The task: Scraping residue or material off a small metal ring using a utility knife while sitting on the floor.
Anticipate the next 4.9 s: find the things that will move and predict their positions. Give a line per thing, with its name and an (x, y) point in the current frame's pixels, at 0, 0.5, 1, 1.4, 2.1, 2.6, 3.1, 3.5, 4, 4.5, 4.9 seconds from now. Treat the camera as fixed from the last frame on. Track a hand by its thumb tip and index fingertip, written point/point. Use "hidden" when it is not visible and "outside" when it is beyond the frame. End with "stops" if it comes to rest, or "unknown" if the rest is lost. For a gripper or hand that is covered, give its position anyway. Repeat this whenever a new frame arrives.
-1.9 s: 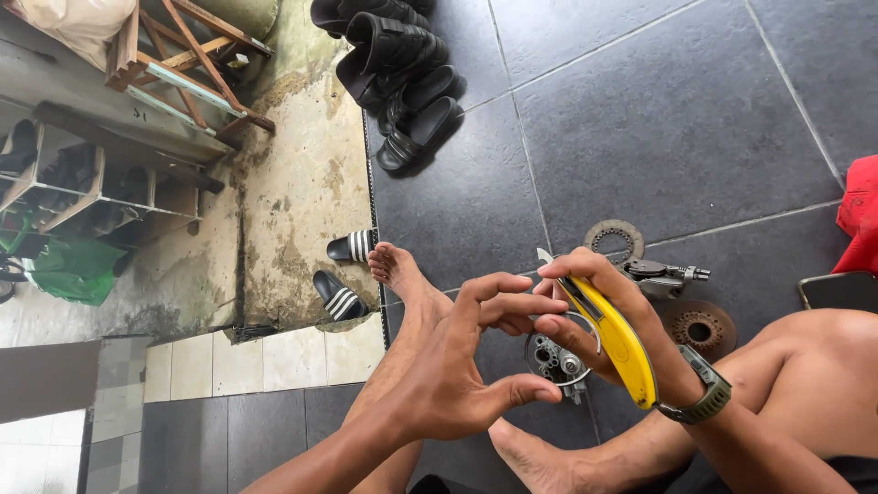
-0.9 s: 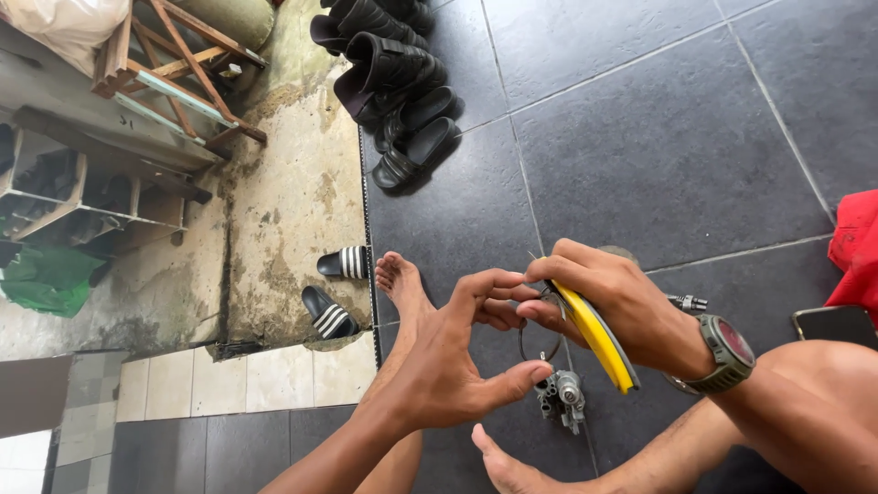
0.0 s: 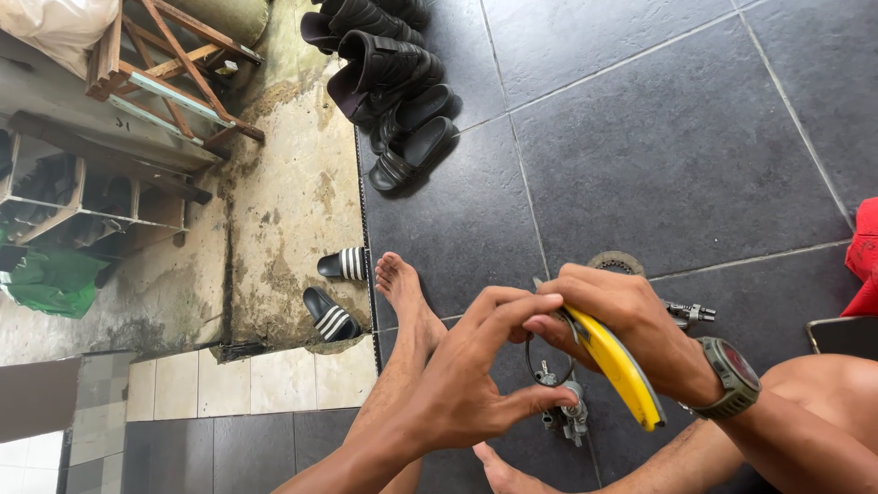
yellow utility knife: (612, 360) (648, 364) (647, 361) (647, 364) (653, 371) (652, 365) (648, 371) (647, 370) (647, 375) (660, 352) (668, 346)
thin metal ring: (551, 349) (529, 324) (537, 335) (537, 339) (535, 334) (537, 337) (535, 337) (535, 338) (536, 329) (554, 328) (554, 332)
left hand: (566, 404)/(562, 302) (551, 394)/(527, 274) (556, 410)/(535, 285) (552, 417)/(539, 295) (548, 411)/(541, 289) (540, 411)/(543, 292) (544, 403)/(539, 290) (542, 406)/(539, 294) (542, 395)/(544, 291) (560, 382)/(551, 283) (557, 390)/(548, 286)
right hand: (536, 332)/(541, 314) (562, 368)/(557, 333) (563, 358)/(555, 322) (562, 355)/(559, 320) (561, 358)/(549, 333) (562, 354)/(557, 315) (559, 348)/(560, 317) (556, 350)/(559, 318) (560, 351)/(554, 323) (564, 344)/(558, 307) (569, 340)/(579, 311)

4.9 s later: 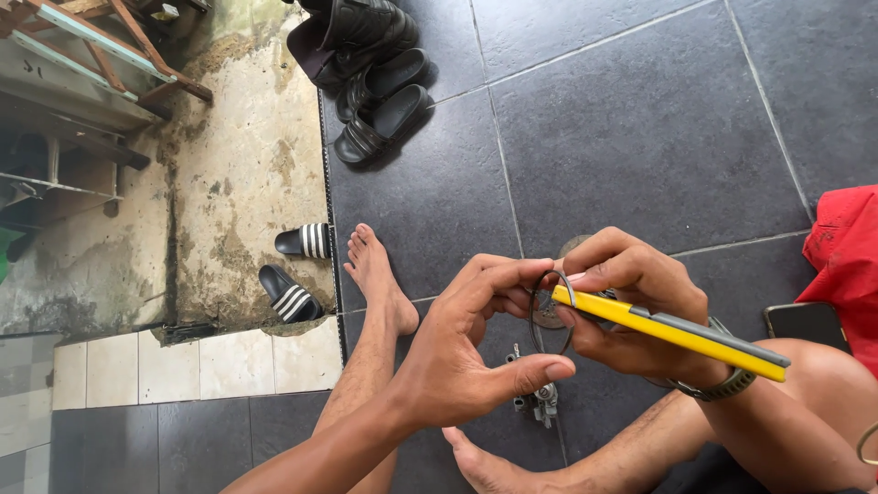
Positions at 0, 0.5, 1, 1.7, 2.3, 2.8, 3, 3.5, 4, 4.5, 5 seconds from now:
yellow utility knife: (664, 328) (679, 322) (685, 323) (679, 323) (676, 321) (681, 320) (685, 320) (689, 321) (687, 317) (687, 311) (694, 320)
thin metal ring: (553, 313) (553, 315) (558, 320) (558, 317) (554, 321) (557, 322) (557, 324) (561, 326) (562, 325) (567, 324) (570, 330)
left hand: (560, 370)/(551, 266) (561, 372)/(554, 268) (564, 375)/(564, 271) (560, 379)/(559, 272) (558, 382)/(559, 273) (558, 388)/(553, 266) (559, 388)/(557, 274) (565, 390)/(563, 277) (564, 388)/(561, 271) (570, 389)/(558, 267) (576, 398)/(567, 273)
right hand: (561, 323)/(579, 292) (572, 316)/(588, 285) (576, 321)/(589, 289) (574, 327)/(584, 295) (575, 327)/(580, 299) (576, 326)/(585, 295) (577, 325)/(583, 292) (578, 329)/(588, 300) (579, 328)/(588, 301) (582, 319)/(594, 289) (585, 314)/(605, 289)

